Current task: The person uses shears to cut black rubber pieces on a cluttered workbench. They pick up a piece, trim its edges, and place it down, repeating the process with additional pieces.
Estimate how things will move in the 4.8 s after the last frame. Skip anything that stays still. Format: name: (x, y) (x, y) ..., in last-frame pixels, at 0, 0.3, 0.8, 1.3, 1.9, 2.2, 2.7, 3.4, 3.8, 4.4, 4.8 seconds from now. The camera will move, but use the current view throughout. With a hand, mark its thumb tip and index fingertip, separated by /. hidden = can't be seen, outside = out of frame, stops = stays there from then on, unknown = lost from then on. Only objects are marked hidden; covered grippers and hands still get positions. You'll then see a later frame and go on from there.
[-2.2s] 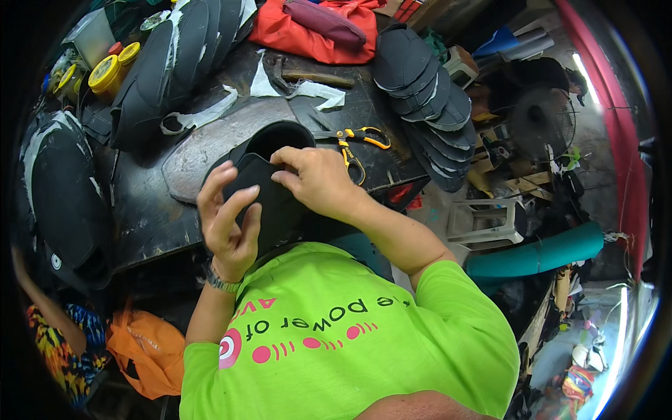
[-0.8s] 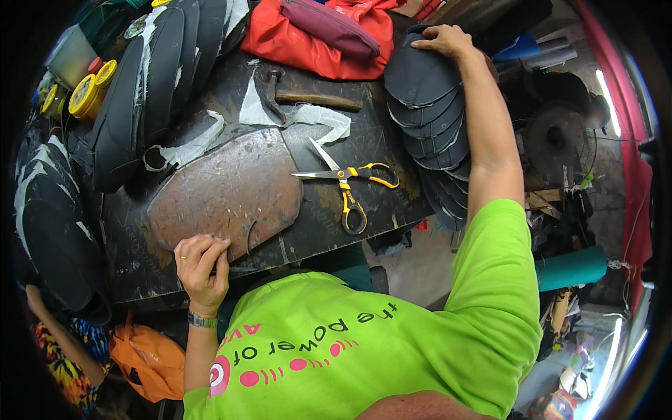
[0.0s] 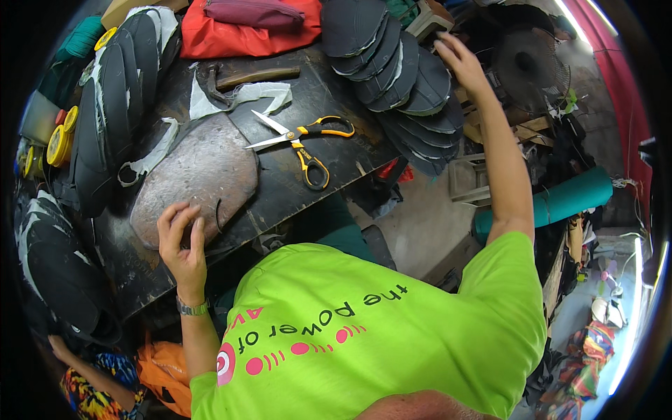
black shoe upper: (352, 25) (352, 25) (352, 25) (352, 25) (352, 21) (348, 18) (346, 23) (362, 39) (337, 49) (279, 78) (278, 84)
stack of black shoe uppers: (404, 84) (404, 84) (404, 84) (404, 84) (397, 84) (390, 86) (384, 94) (394, 112) (340, 94) (232, 135) (238, 147)
left hand: (198, 222)/(195, 208) (290, 181)/(296, 155) (200, 222)/(198, 209) (223, 207)/(222, 189) (356, 6)/(317, 6) (369, 34)/(316, 29) (356, 37)/(323, 45) (353, 60)/(358, 69) outside (212, 126)/(225, 59) (209, 136)/(229, 52)
right hand: (438, 46)/(436, 37) (444, 100)/(445, 96) (405, 71)/(408, 49) (463, 69)/(464, 69) (457, 103)/(444, 114) (442, 101)/(426, 102) (438, 106)/(420, 111) (439, 148)/(425, 135) (380, 155)/(388, 117) (192, 237)/(200, 250) (311, 172)/(318, 149)

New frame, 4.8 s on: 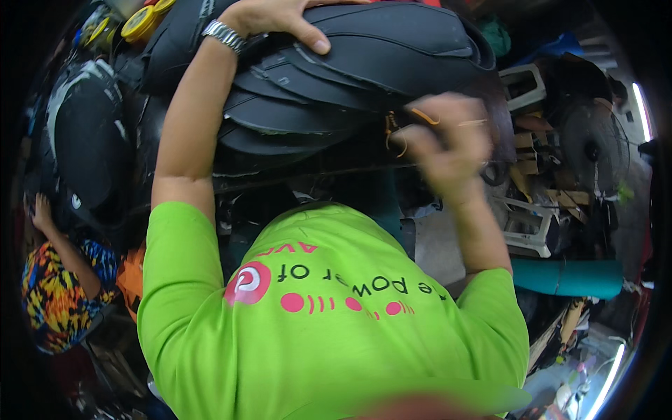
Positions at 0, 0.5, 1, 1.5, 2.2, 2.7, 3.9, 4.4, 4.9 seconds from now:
black shoe upper: (404, 47) (387, 44) (390, 43) (369, 68) (545, 124) (486, 114) (484, 100) (493, 84) (490, 84)
stack of black shoe uppers: (341, 84) (318, 80) (297, 85) (262, 93) (513, 82) (475, 83) (475, 76) (481, 63) (480, 64)
left hand: (327, 59)/(366, 3) (217, 84)/(204, 60) (248, 198)/(240, 164) (208, 156)/(210, 133) outside/(469, 15) (435, 37)/(420, 34) (429, 50)/(425, 43) (418, 102)/(422, 87) (448, 58)/(438, 43)
right hand: (403, 133)/(418, 115) (475, 53)/(470, 34) (468, 64)/(457, 38) (436, 103)/(427, 75) (538, 202)/(547, 185) (463, 175)/(494, 156) (463, 149)/(512, 137) (478, 133)/(519, 111) (466, 129)/(514, 118)

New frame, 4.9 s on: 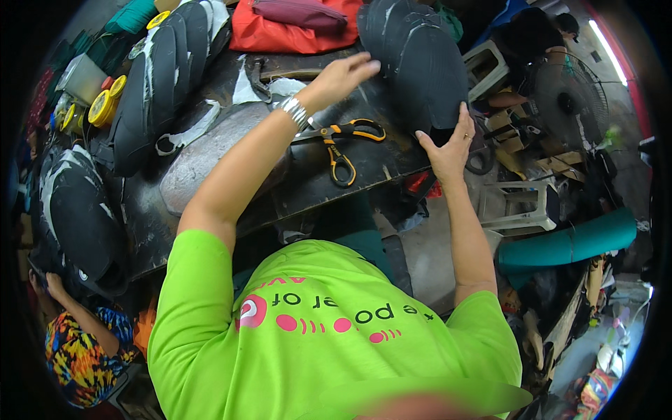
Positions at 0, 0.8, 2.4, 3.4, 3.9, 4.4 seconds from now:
black shoe upper: (433, 79) (423, 64) (421, 69) stops
stack of black shoe uppers: (417, 61) (410, 44) stops
yellow and black shears: (328, 133) (328, 133) (328, 133) (339, 138) (341, 132) (322, 104)
black shoe upper: (131, 118) (131, 118) (131, 118) (128, 146) (144, 134) (235, 160)
right hand: (420, 133)/(466, 104) (414, 113)/(455, 81) unknown

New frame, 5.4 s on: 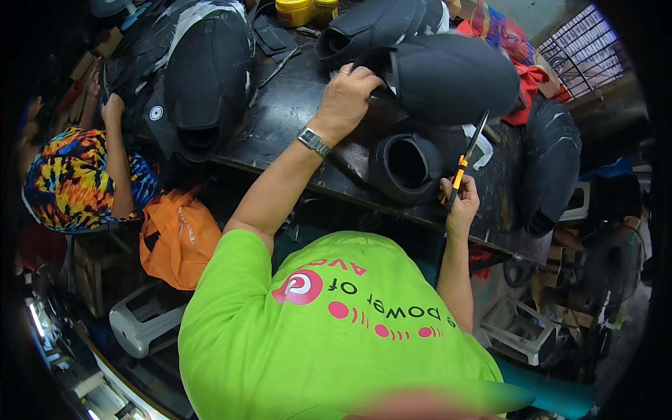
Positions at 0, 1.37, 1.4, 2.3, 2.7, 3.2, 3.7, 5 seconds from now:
yellow and black shears: (463, 161) (461, 159) (460, 159) (456, 163) (456, 160) (473, 175) (479, 173) (479, 173)
black shoe upper: (446, 79) (325, 57) stops
small dark bundle of cord: hidden hidden hidden hidden (285, 3) (382, 67) (446, 203) hidden
left hand: (363, 90)/(378, 82) (311, 21)/(314, 16) (308, 21)/(307, 13) (296, 12)/(292, 10) (271, 6)/outside (358, 77)/(369, 66) (436, 194)/(447, 189) (311, 146)/(310, 135)
right hand: (442, 179)/(451, 178) (441, 180)/(449, 179) (441, 180)/(449, 179) (439, 183)/(448, 181) (440, 179)/(448, 179) (470, 196)/(480, 199) (443, 215)/(455, 189) (473, 261)/(474, 261)

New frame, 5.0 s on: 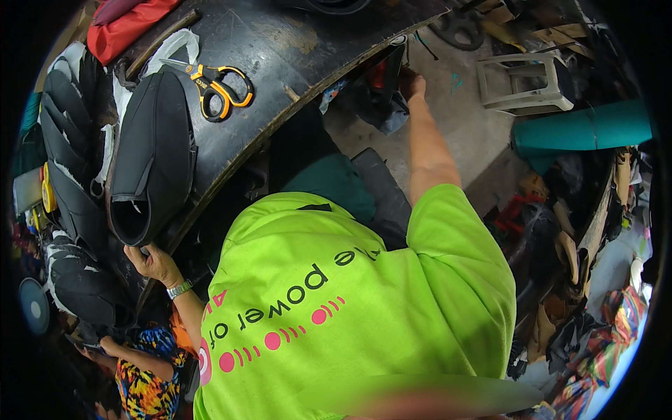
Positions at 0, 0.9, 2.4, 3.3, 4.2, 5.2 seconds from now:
yellow and black shears: (197, 72) (197, 72) (204, 68) (230, 72) (278, 30) (168, 134)
black shoe upper: (152, 152) (152, 152) (152, 152) (159, 167) (124, 190) (120, 201)
left hand: (142, 235)/(135, 232) (142, 245)/(137, 243) (117, 208)/(97, 186) (147, 167)/(135, 146) (128, 226)/(131, 196) (154, 219)/(136, 198)
right hand: (396, 76)/(399, 74) (366, 85)/(366, 76) (237, 86)/(247, 64) (209, 144)/(206, 116) (301, 60)/(315, 37) (219, 134)/(188, 114)

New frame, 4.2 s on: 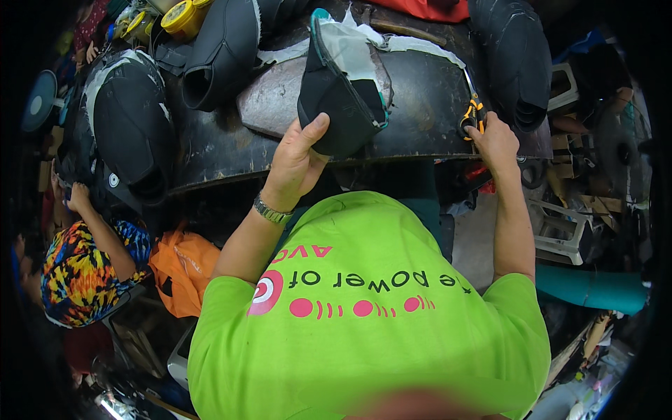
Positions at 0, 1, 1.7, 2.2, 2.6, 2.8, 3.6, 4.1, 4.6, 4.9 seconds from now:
yellow and black shears: (475, 103) (420, 101) (395, 147) (386, 138) (380, 138) (381, 139) (379, 148) (375, 127) stops
black shoe upper: (341, 89) (322, 90) (322, 98) (334, 96) (329, 98) (329, 99) (319, 104) (328, 103) stops
left hand: (315, 114)/(333, 98) (348, 134)/(343, 105) (333, 143)/(333, 112) (330, 137)/(337, 118) (329, 130)/(331, 113) (331, 131)/(329, 121) (324, 136)/(324, 125) (329, 141)/(329, 127) (331, 142)/(327, 138) (329, 142)/(320, 147)
right hand: (472, 130)/(487, 124) (439, 134)/(451, 109) (418, 174)/(392, 171) (394, 168)/(382, 157) (373, 177)/(381, 166) (370, 178)/(388, 172) (376, 178)/(386, 175) (366, 160)/(376, 160) (366, 162)/(379, 164) (371, 165)/(382, 167)

